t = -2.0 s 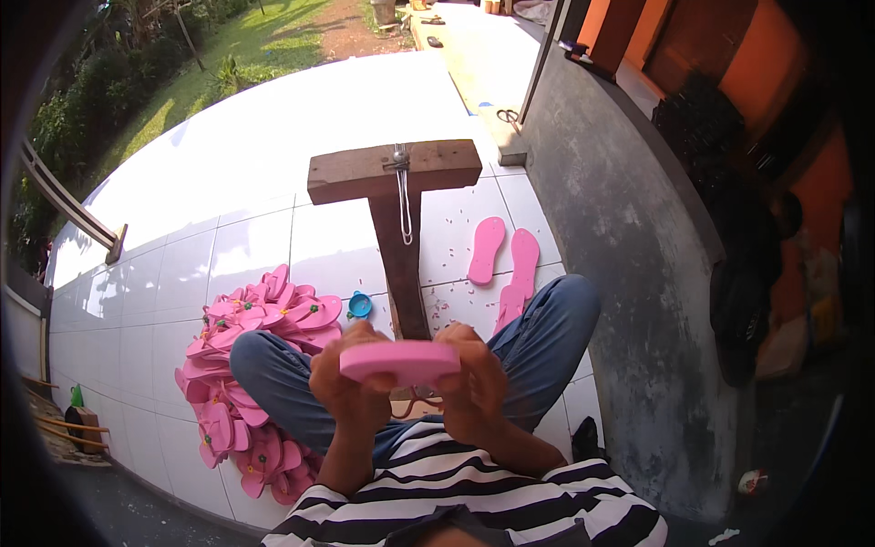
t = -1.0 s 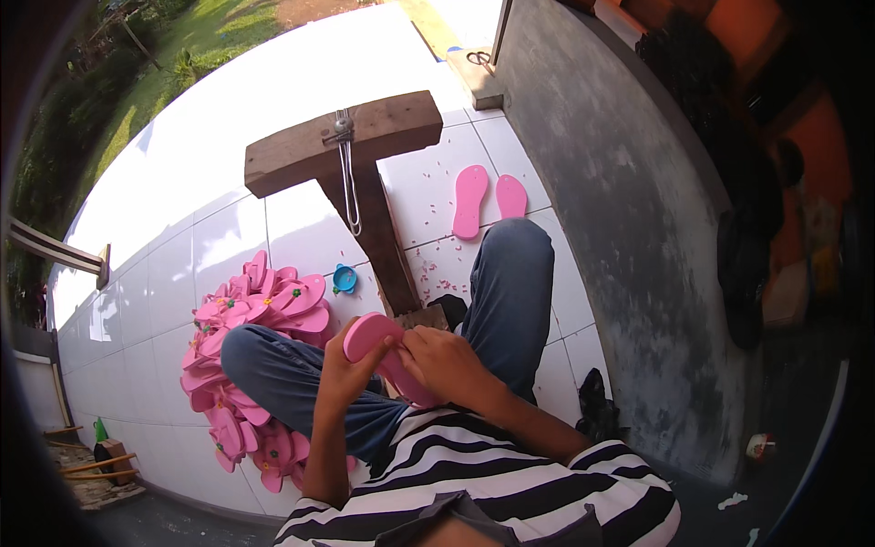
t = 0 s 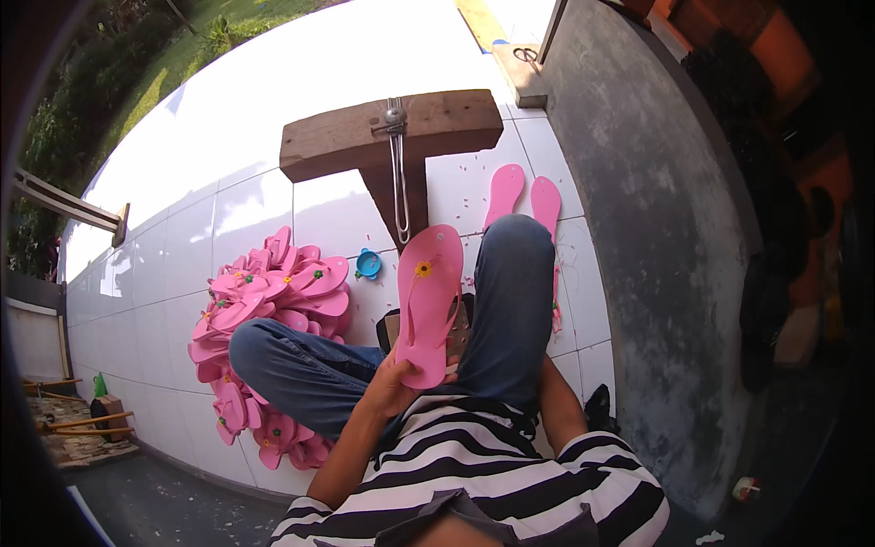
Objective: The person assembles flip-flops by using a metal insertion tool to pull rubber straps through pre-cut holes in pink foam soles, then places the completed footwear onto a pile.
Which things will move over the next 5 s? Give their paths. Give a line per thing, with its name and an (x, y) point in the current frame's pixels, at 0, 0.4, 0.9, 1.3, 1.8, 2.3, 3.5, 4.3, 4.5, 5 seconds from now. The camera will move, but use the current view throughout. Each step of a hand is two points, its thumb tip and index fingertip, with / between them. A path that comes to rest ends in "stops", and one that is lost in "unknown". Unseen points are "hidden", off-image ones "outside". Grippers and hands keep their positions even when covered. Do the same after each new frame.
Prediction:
pink flip-flop with yellow flower: (428, 304) (472, 249) (478, 268) (477, 297) (245, 312) (210, 388) (208, 380) stops
pink flip-flop with green flower: (581, 276) (616, 267) (508, 288) (459, 270) (281, 303) (226, 398) hidden hidden hidden hidden
pink foam sole: (503, 194) (503, 194) (503, 194) (503, 194) (503, 194) (503, 194) (516, 216) (428, 283) (426, 271) (419, 246)
left hand: (421, 363)/(428, 325) (440, 277)/(480, 269) (446, 309)/(474, 301) (432, 346)/(459, 334) (278, 360)/(258, 337) (229, 380)/(231, 379) (277, 270)/(278, 255) (421, 307)/(395, 282) (421, 293)/(388, 273) (419, 254)/(379, 224)
right hand: (525, 314)/(543, 305) (580, 336)/(630, 303) (484, 374)/(536, 307) (461, 353)/(511, 291) (395, 382)/(387, 318) (600, 244)/(590, 238) (516, 224)/(511, 226) (447, 300)/(454, 265) (442, 287)/(446, 256) (440, 253)/(449, 212)

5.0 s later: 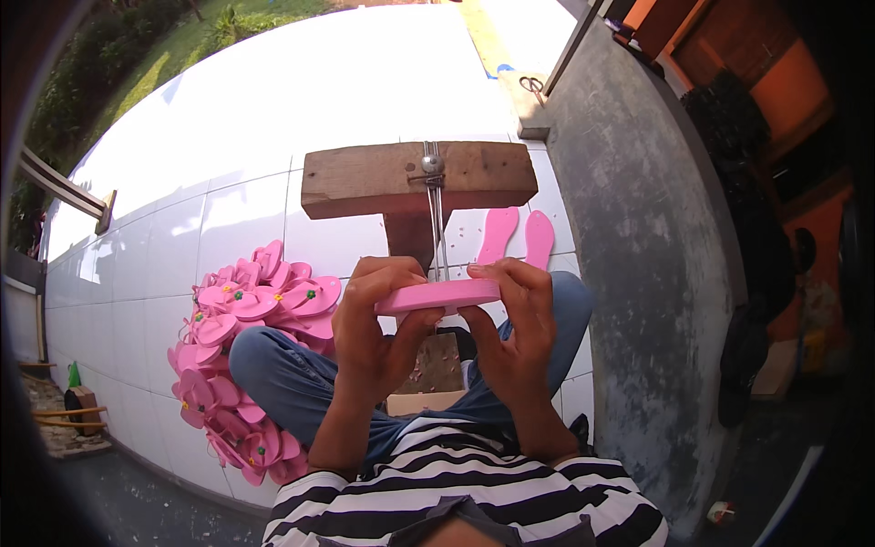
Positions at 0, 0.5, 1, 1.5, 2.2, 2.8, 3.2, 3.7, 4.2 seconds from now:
pink foam sole: (437, 294) (420, 208) (423, 212) (427, 211) (394, 189) stops
pink foam sole: (539, 239) (539, 239) (539, 239) (542, 239) (483, 398) (455, 329) (448, 276) (438, 217) (435, 216)
left hand: (445, 309)/(410, 279) (426, 194)/(373, 140) (442, 176)/(418, 136) (448, 168)/(412, 122) (474, 376)/(467, 338) (435, 340)/(425, 319) (436, 315)/(413, 285) (425, 222)/(388, 196) (399, 296)/(386, 273)
right hand: (461, 306)/(477, 268) (457, 215)/(500, 185) (523, 272)/(543, 264) (525, 272)/(534, 267) (469, 354)/(527, 312) (466, 342)/(485, 325) (461, 311)/(492, 272) (453, 225)/(541, 190) (453, 278)/(463, 265)

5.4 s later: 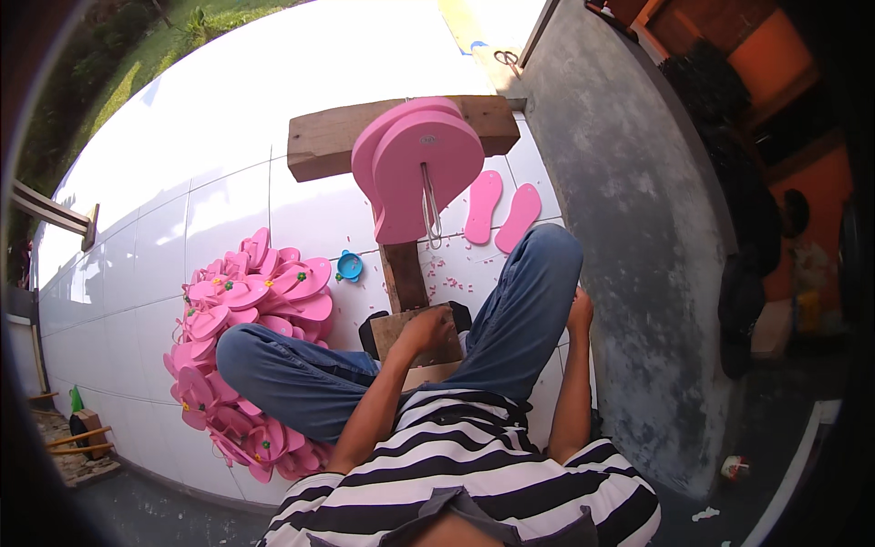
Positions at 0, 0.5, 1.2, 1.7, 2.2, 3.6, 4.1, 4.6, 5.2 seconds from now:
pink strap with green flower: hidden (558, 220) (516, 239) (445, 253) (441, 294) (480, 283) (446, 292) (417, 286) (461, 313)
pink strap with yellow flower: hidden (547, 224) (515, 234) (448, 255) (444, 309) (432, 344) (431, 360) stops
bunch of pink straps: hidden (562, 228) (532, 236) (537, 229) (489, 269) stops
left hand: (451, 325)/(450, 312) (523, 260)/(518, 225) (507, 233)/(511, 228) (434, 246)/(437, 240) (436, 279)/(439, 283) (440, 339)/(443, 328) (461, 303)/(459, 293) (415, 281)/(413, 272) (458, 308)/(465, 306)
right hand: (562, 291)/(565, 287) (584, 197)/(585, 181) (531, 203)/(522, 214) (541, 195)/(540, 203) (445, 287)/(439, 272) (513, 244)/(491, 243) (455, 269)/(443, 251) (445, 318)/(429, 308) (446, 251)/(434, 241)

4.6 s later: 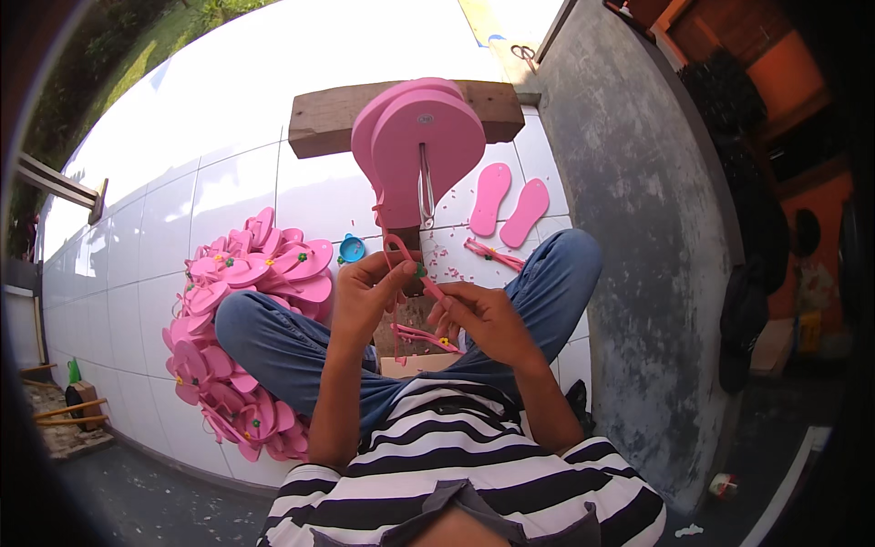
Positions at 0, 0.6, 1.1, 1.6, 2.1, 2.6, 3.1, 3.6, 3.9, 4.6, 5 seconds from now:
pink foam sole: (422, 152) (422, 152) (422, 152) (422, 152) (429, 153) (428, 165) (434, 169) (429, 160) (428, 174) (427, 184) (429, 211)
pink strap with green flower: (417, 271) (458, 301) (463, 280) (440, 226) (456, 222) (437, 206) (469, 222) (470, 224) (493, 224) hidden hidden
left hand: (414, 266)/(414, 257) (455, 296)/(464, 296) (463, 354)/(476, 324) (374, 210)/(364, 177) (391, 152)/(399, 105) (423, 148)/(408, 113) (426, 168)/(428, 124) (418, 141)/(412, 97) (417, 175)/(415, 136) (416, 169)/(410, 146) (414, 200)/(408, 178)
right hand: (442, 306)/(427, 294) (448, 237)/(437, 226) (465, 213)/(457, 198) (445, 237)/(446, 217) (443, 227)/(443, 208) (469, 246)/(455, 216) (449, 225)/(448, 203) (460, 229)/(453, 202) (472, 218)/(483, 187) (426, 215)/(433, 158) (426, 208)/(431, 185)

